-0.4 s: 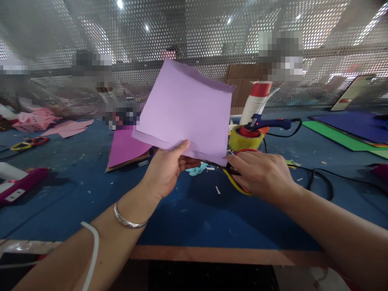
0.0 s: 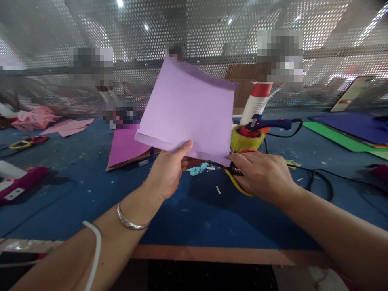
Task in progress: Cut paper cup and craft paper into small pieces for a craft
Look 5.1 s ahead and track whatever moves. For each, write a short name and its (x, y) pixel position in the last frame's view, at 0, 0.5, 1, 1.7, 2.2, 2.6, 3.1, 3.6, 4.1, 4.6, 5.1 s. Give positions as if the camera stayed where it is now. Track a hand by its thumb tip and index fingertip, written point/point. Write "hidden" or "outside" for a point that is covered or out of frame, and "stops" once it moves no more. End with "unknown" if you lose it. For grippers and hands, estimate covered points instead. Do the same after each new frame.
light purple craft paper sheet: (189, 112) (178, 109) (170, 119) (201, 78) (191, 104) (210, 99) (143, 90) (149, 110) (141, 123) (138, 126) (137, 129)
large scissors with yellow and red handles: (232, 171) (230, 168) (240, 151) (280, 127) (278, 120) (294, 109) (233, 161) (223, 170) (222, 168) stops
left hand: (195, 141)/(197, 139) (190, 138)/(188, 133) (184, 133)/(189, 134) (178, 139)/(181, 136) (191, 173)/(191, 161) (200, 145)/(194, 144) (187, 131)/(184, 133) (186, 128)/(182, 134) (180, 134)/(177, 134) stops
right hand: (234, 162)/(234, 165) (227, 163)/(233, 163) (222, 150)/(234, 158) (254, 122)/(263, 129) (254, 119)/(261, 124) (288, 91)/(275, 111) (224, 157)/(215, 173) (211, 170)/(204, 184) (209, 168)/(201, 184) (209, 164)/(202, 182) (209, 164)/(200, 183)

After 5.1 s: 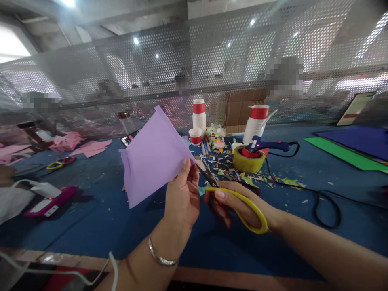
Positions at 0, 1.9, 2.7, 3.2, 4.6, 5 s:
light purple craft paper sheet: (155, 158) (152, 170) (155, 169) (157, 172) (182, 174) (184, 181)
large scissors with yellow and red handles: (224, 192) (237, 200) (237, 198) (238, 197) (252, 185) (248, 189)
left hand: (188, 160)/(185, 160) (213, 181)/(214, 188) (217, 183)/(214, 210) (218, 184)/(218, 208) (257, 229)/(260, 243) (190, 128)/(180, 112)
right hand: (213, 190)/(207, 206) (223, 191)/(222, 223) (223, 189)/(222, 220) (221, 189)/(215, 218) (228, 192)/(238, 193) (228, 189)/(234, 195)

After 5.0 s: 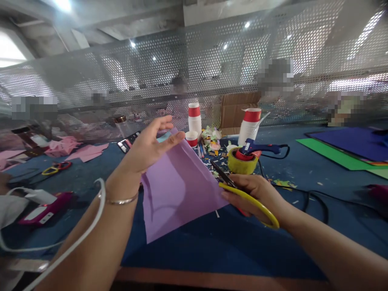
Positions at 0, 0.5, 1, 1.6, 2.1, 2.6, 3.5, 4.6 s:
light purple craft paper sheet: (178, 186) (178, 187) (170, 178) (167, 176) (165, 176) (165, 176) (162, 177) (171, 182)
large scissors with yellow and red handles: (239, 192) (242, 185) (243, 195) (241, 199) (241, 200) (239, 200) (238, 204) (237, 199)
left hand: (182, 135)/(174, 118) (177, 143)/(173, 146) (164, 135)/(158, 141) (164, 136)/(156, 142) (165, 136)/(155, 142) (165, 137)/(156, 142) (167, 140)/(158, 144) (177, 150)/(168, 145)
right hand: (220, 193)/(226, 198) (225, 186)/(228, 194) (243, 190)/(230, 207) (237, 197)/(232, 213) (235, 199)/(232, 214) (233, 201)/(231, 216) (229, 208)/(232, 217) (226, 188)/(228, 207)

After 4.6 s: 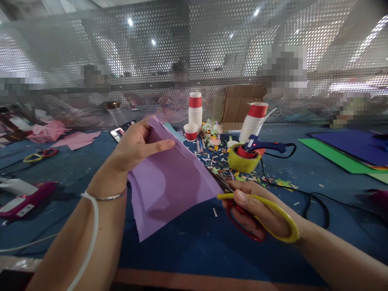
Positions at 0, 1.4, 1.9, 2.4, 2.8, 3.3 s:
light purple craft paper sheet: (167, 179) (164, 200) (165, 202) (164, 206) (165, 209) (165, 211)
large scissors with yellow and red handles: (242, 202) (235, 206) (235, 208) (234, 208) (236, 212) (236, 212)
left hand: (175, 143)/(165, 137) (170, 155)/(164, 156) (171, 161)/(163, 163) (172, 160)/(164, 164) (173, 161)/(161, 166) (174, 166)/(155, 168)
right hand: (231, 189)/(230, 210) (224, 197)/(224, 200) (226, 193)/(224, 197) (225, 197)/(216, 189) (231, 198)/(212, 192) (238, 194)/(212, 200)

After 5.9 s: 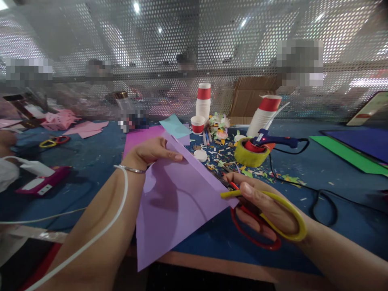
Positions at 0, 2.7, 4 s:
light purple craft paper sheet: (178, 200) (193, 202) (170, 185)
large scissors with yellow and red handles: (247, 201) (250, 167) (246, 182)
left hand: (182, 161)/(181, 159) (217, 157)/(204, 155) (174, 140)/(156, 142)
right hand: (234, 179)/(221, 188) (230, 174)/(243, 173) (247, 188)/(235, 191)

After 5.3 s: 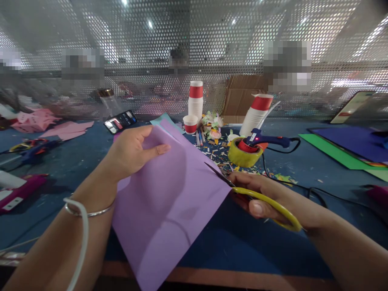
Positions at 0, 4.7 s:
light purple craft paper sheet: (165, 200) (171, 207)
large scissors with yellow and red handles: (242, 192) (238, 198)
left hand: (169, 146)/(148, 148) (178, 156)/(174, 148)
right hand: (249, 207)/(231, 202) (220, 208)/(220, 203)

